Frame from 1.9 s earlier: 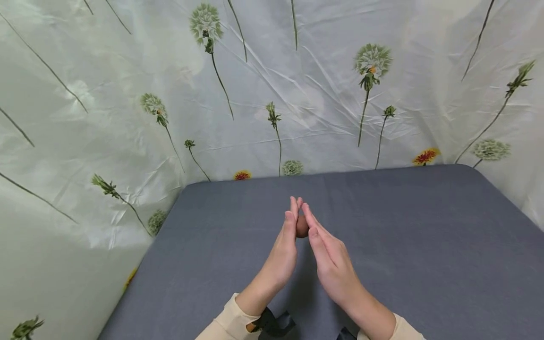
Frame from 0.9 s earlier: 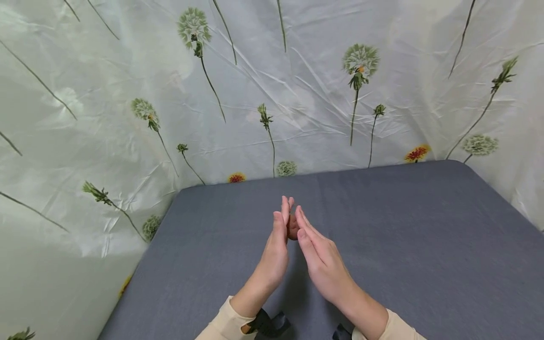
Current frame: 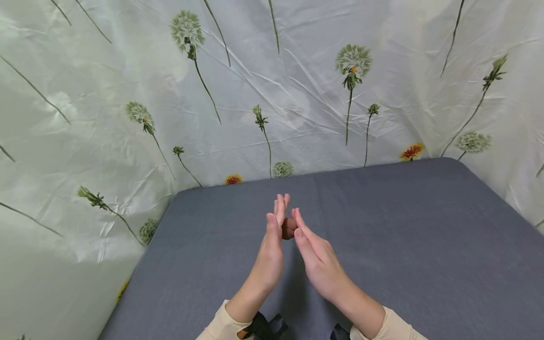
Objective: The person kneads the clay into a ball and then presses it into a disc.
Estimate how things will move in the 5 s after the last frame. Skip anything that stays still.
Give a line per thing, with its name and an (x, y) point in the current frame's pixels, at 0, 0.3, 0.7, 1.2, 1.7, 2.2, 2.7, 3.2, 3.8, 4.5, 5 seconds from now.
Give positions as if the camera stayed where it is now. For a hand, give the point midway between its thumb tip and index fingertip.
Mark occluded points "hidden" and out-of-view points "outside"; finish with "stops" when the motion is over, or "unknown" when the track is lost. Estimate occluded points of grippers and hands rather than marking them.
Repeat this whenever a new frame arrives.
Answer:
brown clay ball: (289, 229) (270, 231) (294, 230) (280, 231) (282, 234) (288, 235) (281, 231) (294, 232) (285, 234) (275, 234) (291, 234)
left hand: (272, 201) (257, 195) (278, 205) (266, 198) (268, 198) (273, 204) (262, 197) (277, 205) (270, 202) (259, 195) (275, 204)
right hand: (291, 222) (277, 237) (294, 220) (282, 233) (286, 230) (287, 227) (283, 230) (293, 220) (287, 228) (281, 237) (292, 222)

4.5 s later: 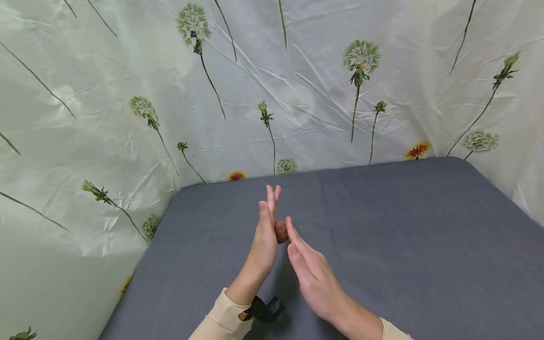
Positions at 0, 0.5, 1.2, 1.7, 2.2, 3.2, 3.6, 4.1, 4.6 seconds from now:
brown clay ball: (281, 231) (297, 232) (298, 231) (285, 232) (285, 233) (278, 234) (296, 232) (282, 233) (286, 233)
left hand: (265, 192) (281, 201) (283, 202) (269, 195) (265, 194) (261, 191) (280, 201) (268, 195) (268, 194)
right hand: (287, 234) (299, 220) (298, 219) (290, 227) (290, 229) (282, 237) (296, 221) (285, 232) (288, 229)

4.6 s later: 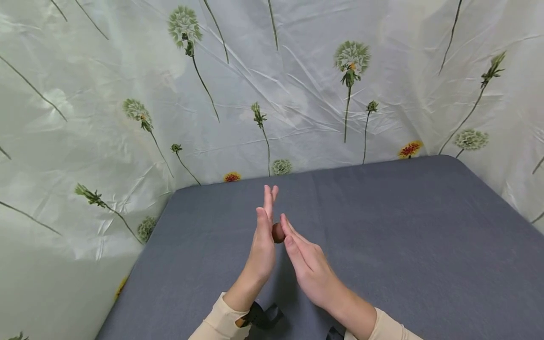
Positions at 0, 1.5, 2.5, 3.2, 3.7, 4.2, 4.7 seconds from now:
brown clay ball: (278, 232) (299, 234) (294, 234) (293, 232) (274, 234) (289, 236) (282, 235)
left hand: (260, 195) (286, 211) (279, 205) (278, 203) (258, 193) (276, 203) (266, 197)
right hand: (280, 229) (298, 214) (295, 216) (292, 217) (277, 233) (289, 220) (283, 227)

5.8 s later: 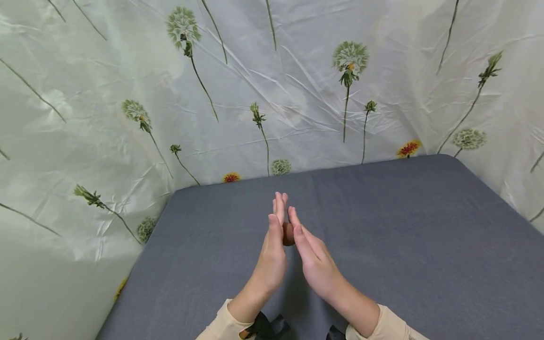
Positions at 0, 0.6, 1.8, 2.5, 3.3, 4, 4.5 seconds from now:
brown clay ball: (288, 234) (280, 234) (279, 234) (287, 232) (287, 229) (281, 229) (267, 230)
left hand: (271, 201) (263, 196) (262, 195) (271, 201) (271, 200) (266, 197) (249, 189)
right hand: (289, 219) (282, 227) (282, 228) (288, 221) (287, 219) (280, 228) (272, 238)

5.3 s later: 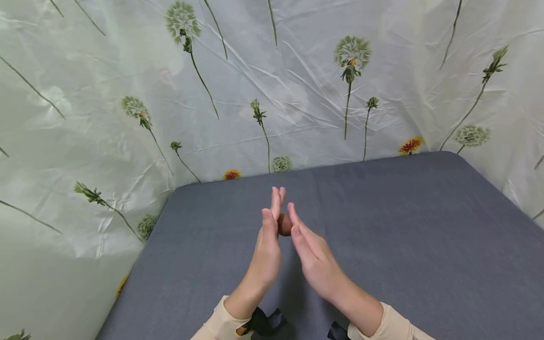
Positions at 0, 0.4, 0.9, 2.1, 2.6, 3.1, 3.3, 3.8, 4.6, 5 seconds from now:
brown clay ball: (285, 225) (284, 224) (281, 226) (284, 227) (278, 230) (302, 229) (291, 232) (294, 232) (275, 237) (302, 243)
left hand: (267, 196) (269, 197) (264, 194) (268, 196) (260, 193) (285, 207) (275, 202) (279, 204) (260, 195) (283, 222)
right hand: (289, 217) (287, 220) (287, 219) (288, 219) (286, 223) (302, 209) (294, 215) (294, 215) (277, 227) (291, 194)

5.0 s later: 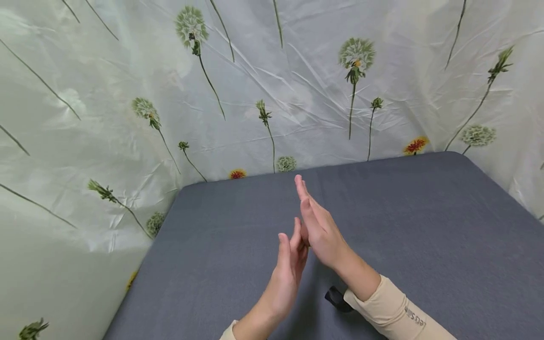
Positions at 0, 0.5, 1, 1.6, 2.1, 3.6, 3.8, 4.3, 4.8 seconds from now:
brown clay ball: (306, 240) (281, 239) hidden hidden (303, 234) hidden hidden (291, 228) (311, 223)
left hand: (288, 220) (256, 195) (280, 206) (266, 191) (286, 208) (273, 189) (282, 195) (267, 183) (291, 191)
right hand: (295, 192) (283, 223) (290, 195) (282, 216) (301, 187) (286, 206) (295, 198) (294, 197) (311, 178)

